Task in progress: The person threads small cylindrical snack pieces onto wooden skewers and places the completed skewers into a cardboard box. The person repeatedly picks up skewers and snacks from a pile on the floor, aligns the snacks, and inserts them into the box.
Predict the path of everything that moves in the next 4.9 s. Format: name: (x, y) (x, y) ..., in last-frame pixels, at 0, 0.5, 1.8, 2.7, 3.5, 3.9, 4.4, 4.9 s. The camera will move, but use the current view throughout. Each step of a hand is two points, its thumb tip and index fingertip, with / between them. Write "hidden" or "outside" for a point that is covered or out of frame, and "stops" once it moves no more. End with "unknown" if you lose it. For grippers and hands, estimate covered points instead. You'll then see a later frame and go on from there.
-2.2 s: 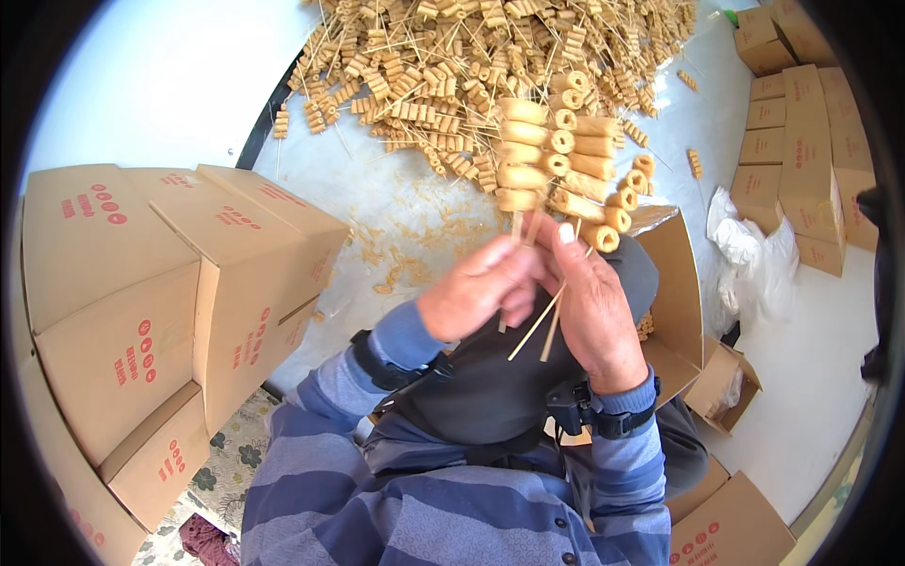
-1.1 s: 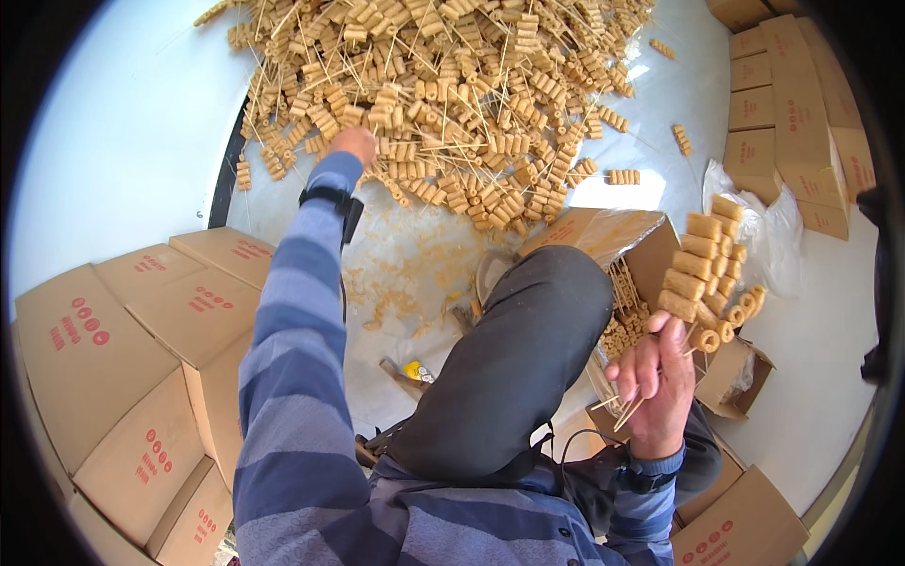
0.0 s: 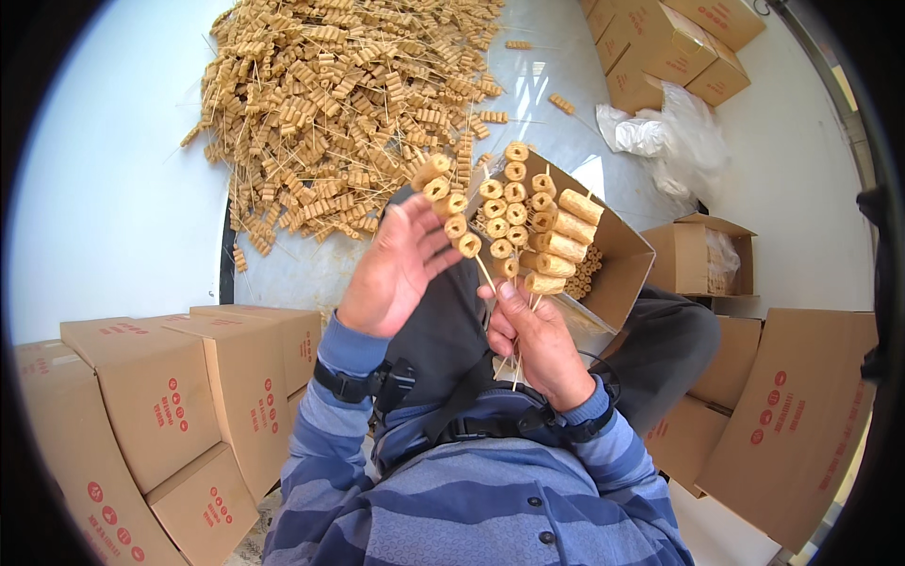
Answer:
bunch of snack skewers: (518, 224) (506, 249) (488, 278) (463, 297) (462, 287) (473, 276) (480, 295) (496, 253)
left hand: (386, 207)/(441, 196) (390, 223)/(457, 203) (393, 235)/(470, 217) (398, 254)/(468, 235) (405, 248)/(466, 238) (384, 246)/(474, 222) (396, 274)/(502, 247) (440, 254)/(497, 231)
right hand: (506, 279)/(478, 296) (502, 305)/(473, 327) (512, 336)/(476, 342) (526, 332)/(529, 322) (499, 301)/(500, 299) (507, 317)/(525, 319) (504, 343)/(515, 339) (481, 323)/(516, 252)

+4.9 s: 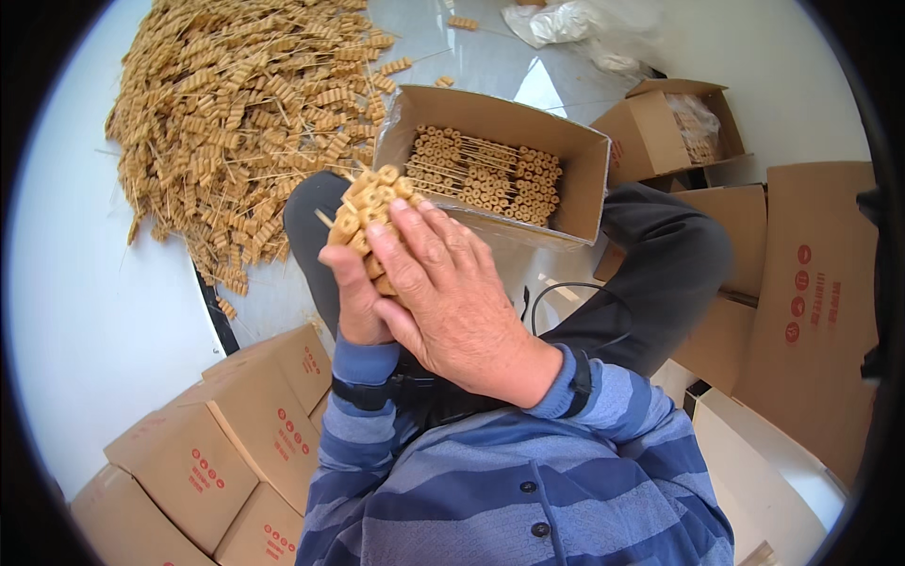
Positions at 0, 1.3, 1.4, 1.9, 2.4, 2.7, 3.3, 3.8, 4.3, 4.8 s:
bunch of snack skewers: (379, 226) (488, 164) (485, 165) (474, 166) (465, 165) hidden hidden hidden hidden hidden
left hand: (311, 262)/(384, 197) (487, 174)/(530, 148) (483, 173)/(524, 148) (481, 183)/(503, 148) (501, 166)/(510, 145) (386, 107)/(380, 80) (249, 216)/(279, 215) (282, 228)/(291, 226) (294, 179)/(292, 182) (287, 210)/(282, 227)
right hand: (387, 311)/(378, 225) (492, 257)/(502, 226) (493, 256)/(502, 224) (492, 259)/(498, 229) (507, 251)/(504, 226) (518, 220)/(514, 199) (435, 210)/(429, 194) (442, 218)/(433, 201) (455, 221)/(447, 203) (426, 205)/(419, 189)

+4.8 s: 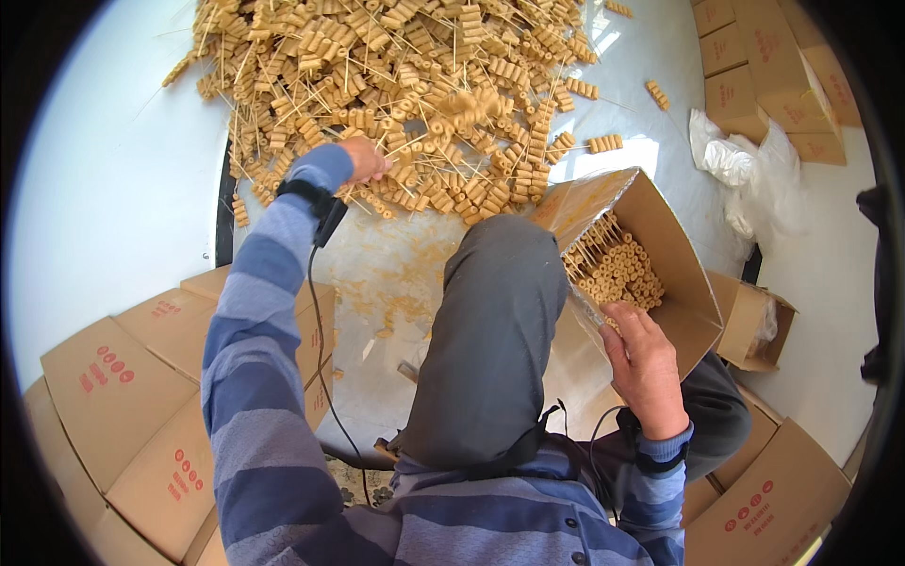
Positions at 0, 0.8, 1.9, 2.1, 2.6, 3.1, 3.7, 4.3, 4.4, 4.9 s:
bunch of snack skewers: (396, 134) (542, 179) (570, 214) (701, 185) (690, 180) (675, 178) (678, 191) (659, 214) (665, 226) (656, 307)
left hand: (392, 164)/(371, 177) (513, 353)/(509, 377) (588, 383)/(569, 390) (464, 286)/(499, 257) (338, 168)/(332, 180) (330, 169)/(317, 178) (345, 197)/(351, 203) (321, 189)/(325, 194) (311, 169)/(316, 173) (560, 341)/(567, 335)
right hand: (608, 331)/(611, 309) (535, 256)/(479, 242) (543, 312)/(514, 315) (657, 237)/(617, 238) (676, 226)/(651, 230) (656, 233)/(633, 236) (657, 250)/(635, 250) (637, 273)/(617, 290) (633, 291)/(609, 306) (620, 385)/(571, 370)

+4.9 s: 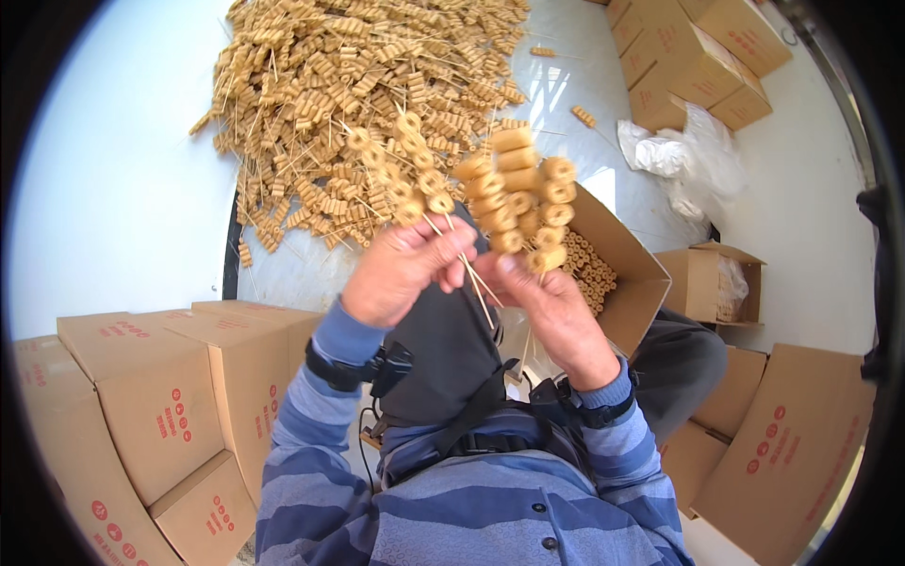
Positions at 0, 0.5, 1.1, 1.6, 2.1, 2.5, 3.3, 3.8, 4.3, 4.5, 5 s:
bunch of snack skewers: (519, 198) (532, 245) (558, 291) (525, 311) (512, 316) (491, 302) (495, 301) (499, 309) (506, 293) (506, 288) (563, 216)
left hand: (457, 232)/(468, 239) (414, 216)/(486, 203) (487, 268)/(535, 233) (461, 286)/(511, 260) (427, 269)/(505, 249) (414, 262)/(506, 255) (426, 280)/(503, 246) (434, 288)/(533, 260) (475, 303)/(508, 242) (468, 303)/(516, 248) (543, 218)/(562, 173)
right hand: (510, 257)/(480, 267) (538, 330)/(511, 342) (557, 343)/(525, 351) (535, 362)/(511, 372) (549, 384)/(507, 408) (550, 368)/(515, 372) (569, 334)/(575, 307) (545, 349)/(554, 320) (488, 356)/(555, 259) (489, 354)/(550, 259) (556, 270)/(586, 196)

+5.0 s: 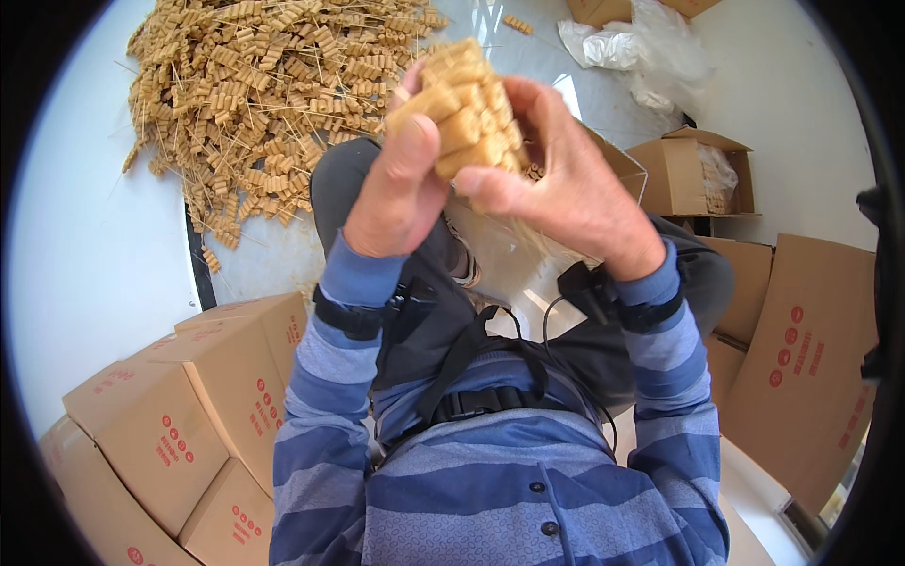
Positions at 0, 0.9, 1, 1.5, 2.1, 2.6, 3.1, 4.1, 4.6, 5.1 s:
bunch of snack skewers: (461, 113) (482, 171) (481, 171) (504, 176) (526, 171) hidden hidden hidden hidden hidden
bunch of snack skewers: hidden hidden hidden hidden (279, 211) (269, 171) (290, 160) (250, 137) (341, 12) outside
left hand: (406, 118)/(454, 67) (303, 222)/(301, 216) (309, 226)/(306, 217) (335, 249)/(330, 242) (298, 214)/(303, 219) (305, 186)/(309, 193) (311, 168)/(323, 182) (300, 164)/(310, 162) (355, 136)/(367, 132) (317, 201)/(312, 213)
right hand: (465, 180)/(499, 87) (464, 199)/(481, 152) (463, 201)/(480, 153) (473, 197)/(477, 153) (492, 164)/(493, 164) (496, 149)/(503, 149) (512, 140)/(512, 134) (426, 89)/(423, 81) (338, 57)/(332, 84) (407, 48)/(400, 66)

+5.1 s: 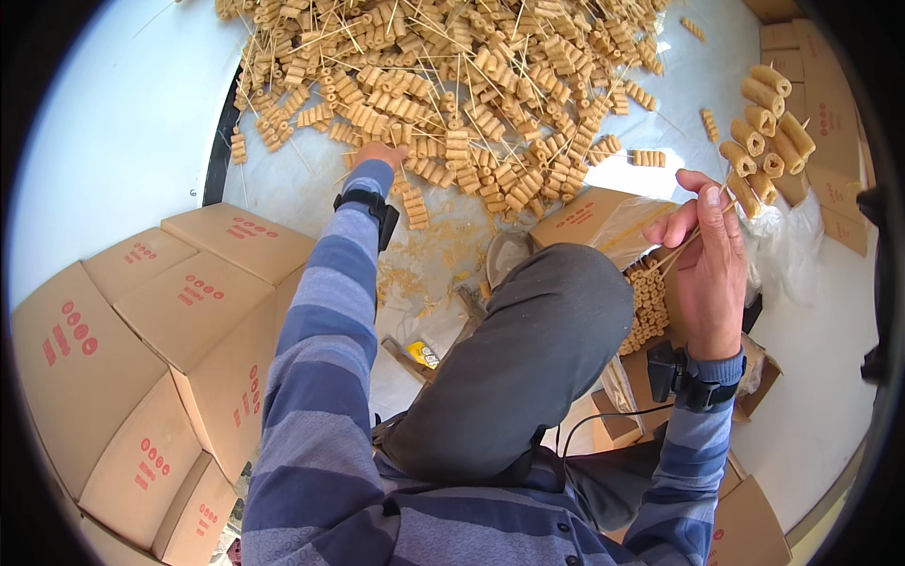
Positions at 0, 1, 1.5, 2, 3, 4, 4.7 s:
bunch of snack skewers: (765, 139) (648, 111) (758, 146) (756, 197) (751, 339) (794, 486) (714, 494)
left hand: (400, 151)/(386, 159) (591, 213)/(638, 186) (531, 126)/(533, 107) (448, 85)/(428, 97) (679, 319)/(686, 294) (607, 468)/(626, 439) (663, 563)/(712, 499)
right hand: (715, 189)/(677, 177) (659, 160)/(608, 153) (737, 185)/(722, 176) (735, 236)/(716, 232) (725, 348)/(689, 296) (733, 506)/(707, 503) (643, 507)/(612, 479)

